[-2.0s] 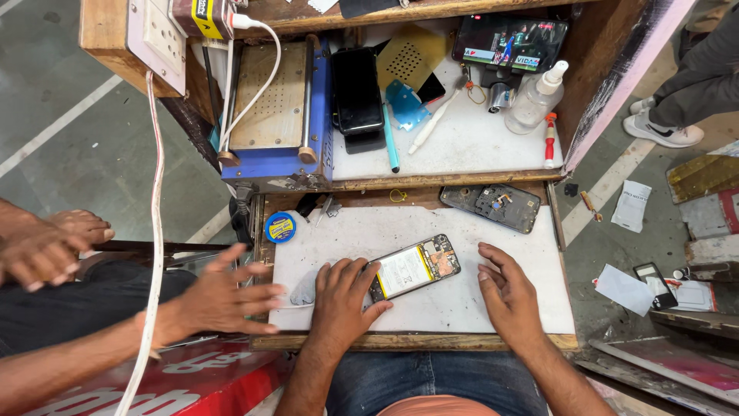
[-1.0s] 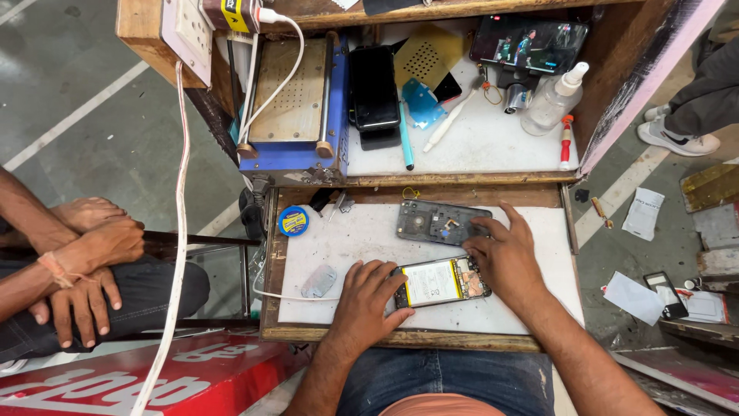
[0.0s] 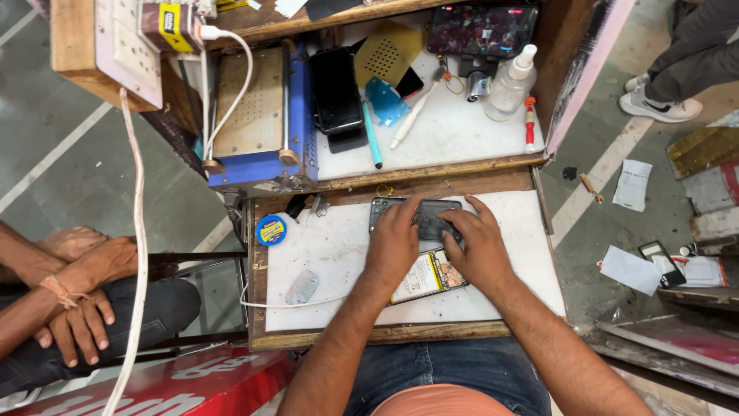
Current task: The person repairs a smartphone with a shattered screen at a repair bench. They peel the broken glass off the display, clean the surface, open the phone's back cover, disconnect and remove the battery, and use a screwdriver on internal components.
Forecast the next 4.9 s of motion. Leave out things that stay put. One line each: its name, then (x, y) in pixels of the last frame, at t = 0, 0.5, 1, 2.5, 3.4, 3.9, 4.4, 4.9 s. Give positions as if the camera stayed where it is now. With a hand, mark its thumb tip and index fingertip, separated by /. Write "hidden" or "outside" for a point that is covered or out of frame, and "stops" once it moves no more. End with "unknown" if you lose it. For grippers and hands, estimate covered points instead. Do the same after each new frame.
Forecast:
small black motherboard cover plate: (433, 222) (434, 230) (369, 242) (354, 251) (358, 251) (454, 265) stops
left hand: (416, 227)/(417, 192) (424, 237)/(422, 220) (371, 238)/(369, 223) (448, 271)/(449, 268) (359, 270)/(351, 248) (427, 276)/(447, 261) (453, 296)/(445, 259) (447, 299)/(444, 267)
right hand: (446, 235)/(441, 216) (435, 240)/(444, 224) (452, 234)/(454, 228) (462, 306)/(451, 285) (464, 301)/(455, 280) (465, 285)/(463, 263) (464, 294)/(459, 277) (465, 294)/(463, 278)

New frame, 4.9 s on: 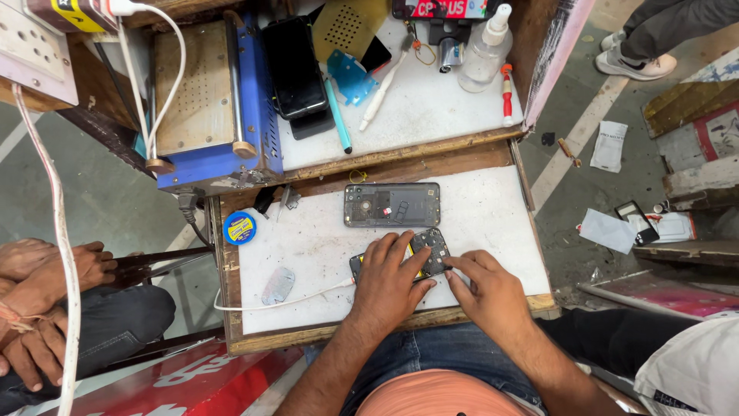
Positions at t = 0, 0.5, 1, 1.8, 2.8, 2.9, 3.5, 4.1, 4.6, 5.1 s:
opened smartphone with exposed battery: (403, 259) (405, 255) (391, 267) stops
red screwdriver: (507, 92) (507, 92) (507, 92) (507, 92) (507, 92) (507, 92) (508, 82) (370, 195) (330, 212) (332, 218)
teal pen tool: (338, 117) (338, 117) (338, 117) (338, 117) (341, 96) (342, 95) (338, 106) stops
left hand: (431, 283)/(426, 251) (429, 283)/(428, 249) (368, 248)/(359, 222) (342, 194)/(338, 178) (360, 138)/(354, 124) (357, 133)/(353, 120) (478, 126)/(489, 112) (358, 186)/(356, 177) (340, 212)/(312, 190) (341, 214)/(312, 198)
right hand: (449, 277)/(447, 261) (478, 271)/(457, 252) (438, 272)/(432, 256) (429, 195)/(424, 165) (426, 282)/(396, 264) (408, 317)/(385, 294) (454, 217)/(455, 217) (451, 221)/(452, 218) (439, 231)/(429, 217) (440, 229)/(432, 216)

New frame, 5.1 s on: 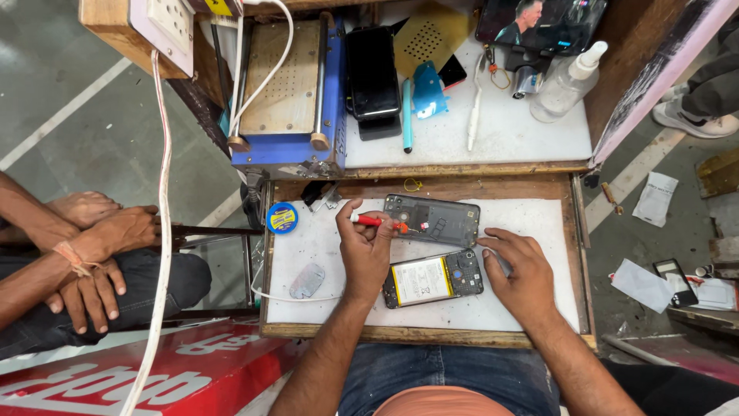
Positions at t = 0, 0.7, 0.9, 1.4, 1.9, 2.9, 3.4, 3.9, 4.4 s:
red screwdriver: (386, 223) (384, 244) (394, 253) (410, 253) (430, 251) hidden hidden hidden (375, 242)
left hand: (390, 221)/(364, 201) (394, 236)/(365, 218) (412, 251)/(378, 226) (429, 256)/(404, 231) (445, 256)/(429, 232) (450, 256)/(467, 232) (461, 256)/(470, 235) (455, 262)/(473, 239) (379, 242)/(349, 214)
right hand: (487, 253)/(481, 239) (427, 265)/(427, 257) (429, 268)/(431, 260) (465, 277)/(463, 254) (455, 291)/(456, 270) (454, 288)/(455, 264) (459, 289)/(457, 266) (462, 293)/(460, 266) (468, 295)/(461, 270)

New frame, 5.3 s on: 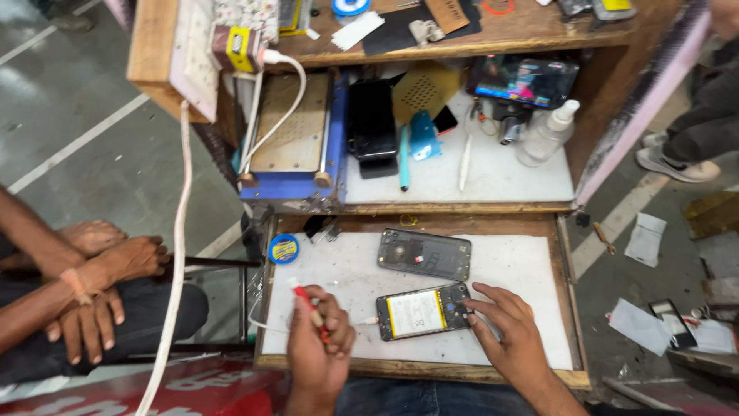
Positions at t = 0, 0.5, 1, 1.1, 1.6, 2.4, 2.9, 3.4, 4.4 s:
red screwdriver: (313, 312) (355, 296) (369, 255) (390, 236) (398, 223) (433, 264) (432, 268) (437, 274) (431, 313)
left hand: (298, 293)/(319, 291) (362, 298)/(368, 288) (372, 251)/(356, 234) (401, 239)/(367, 203) (407, 224)/(379, 192) (446, 268)/(419, 238) (445, 273)/(420, 246) (448, 279)/(428, 254) (449, 323)/(432, 297)
right hand: (472, 321)/(468, 303) (516, 298)/(512, 284) (715, 265)/(654, 233) (628, 248)/(591, 227) (497, 261)/(490, 248) (452, 282)/(455, 276) (452, 284)/(457, 280) (452, 286)/(457, 280) (489, 266)/(472, 262)

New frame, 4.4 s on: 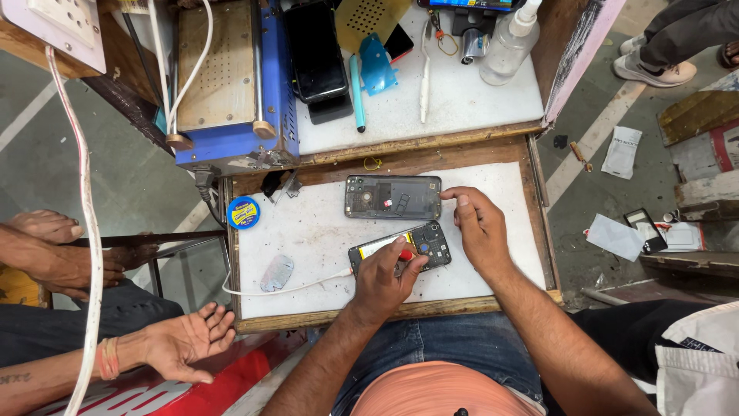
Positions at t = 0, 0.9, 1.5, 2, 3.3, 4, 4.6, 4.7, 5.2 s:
opened smartphone with exposed battery: (400, 250) (389, 250) (391, 249) (386, 250) (389, 246) (275, 240) (185, 241) (183, 241) (66, 279)
red screwdriver: (405, 253) hidden hidden hidden (304, 275) (222, 252) hidden hidden hidden
white charging cable: (246, 294) (246, 294) (246, 294) (246, 294) (222, 296) (225, 296) (227, 296) (227, 296) (240, 291)
left hand: (426, 261)/(403, 238) (419, 272)/(434, 251) (429, 270)/(450, 252) (425, 276)/(445, 264) (331, 279)/(322, 264) (251, 236)/(254, 240) (294, 220)/(295, 223) (305, 223)/(300, 218) (316, 230)/(308, 217)
right hand: (461, 198)/(443, 197) (449, 259)/(444, 232) (442, 264)/(430, 225) (444, 266)/(431, 227) (407, 269)/(412, 228) (293, 263)/(293, 218) (190, 273)/(192, 223) (190, 274)/(186, 226) (196, 308)/(170, 280)

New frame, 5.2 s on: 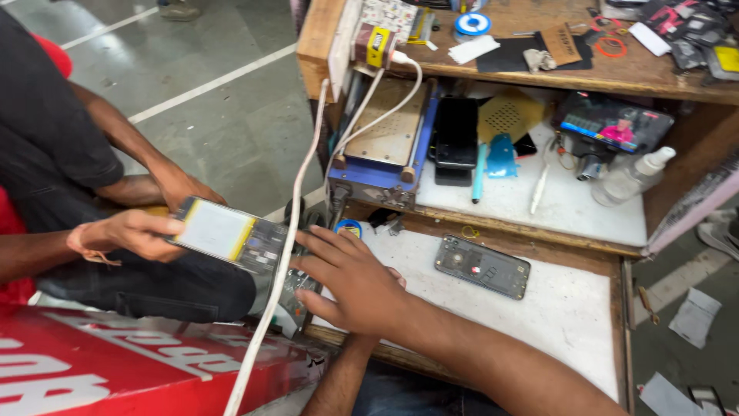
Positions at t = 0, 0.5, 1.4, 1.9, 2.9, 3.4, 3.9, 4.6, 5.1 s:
opened smartphone with exposed battery: (229, 235) (186, 127) stops
red screwdriver: hidden (526, 350) (394, 249) (382, 259) stops
white charging cable: (331, 300) (344, 300) (344, 310) stops
left hand: (404, 274)/(400, 260) (519, 355)/(532, 335) (389, 272)/(390, 250) (234, 242)/(226, 238) (202, 183)/(191, 173) (203, 171)/(208, 173) (159, 124)/(96, 101) (212, 189)/(186, 170) (289, 253)/(285, 252)
right hand: (305, 298)/(297, 266) (570, 297)/(568, 291) (556, 315)/(557, 308) (547, 320)/(551, 317) (552, 317)/(552, 309) (543, 314)/(549, 312) (552, 311)/(552, 303) (549, 312)/(552, 308) (544, 319)/(552, 318)

